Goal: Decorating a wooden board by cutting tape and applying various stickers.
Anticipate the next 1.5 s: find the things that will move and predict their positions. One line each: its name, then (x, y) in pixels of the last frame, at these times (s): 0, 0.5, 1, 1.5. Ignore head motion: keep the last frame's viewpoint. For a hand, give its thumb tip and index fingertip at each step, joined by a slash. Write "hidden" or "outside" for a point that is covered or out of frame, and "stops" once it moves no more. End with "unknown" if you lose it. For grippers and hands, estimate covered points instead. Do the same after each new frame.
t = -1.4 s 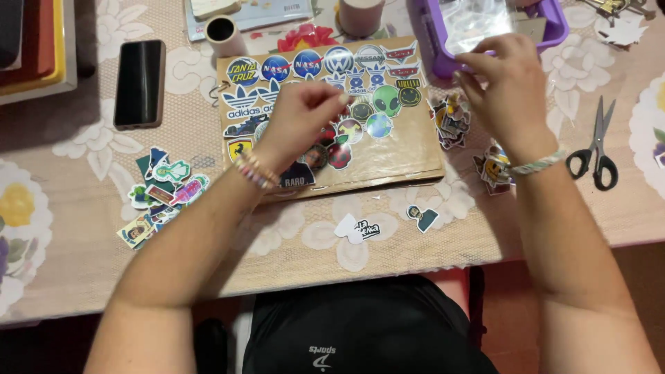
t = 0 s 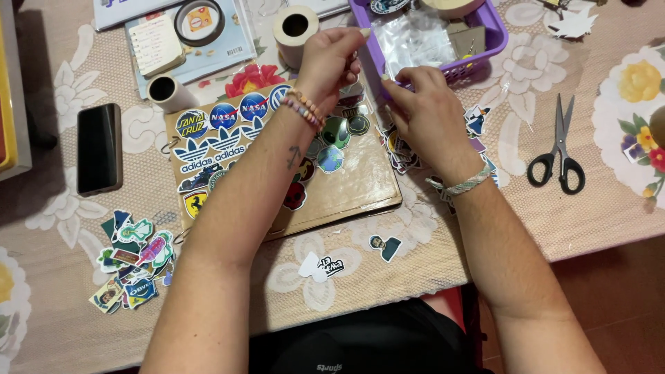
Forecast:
strip of clear tape: (375, 56) (293, 185) (263, 218) (266, 275)
left hand: (366, 40)/(369, 44) (277, 205)/(277, 193) (256, 239)/(254, 229) (221, 301)/(228, 311)
right hand: (388, 106)/(385, 83) (314, 192)/(311, 168) (275, 219)/(279, 216) (273, 272)/(281, 278)

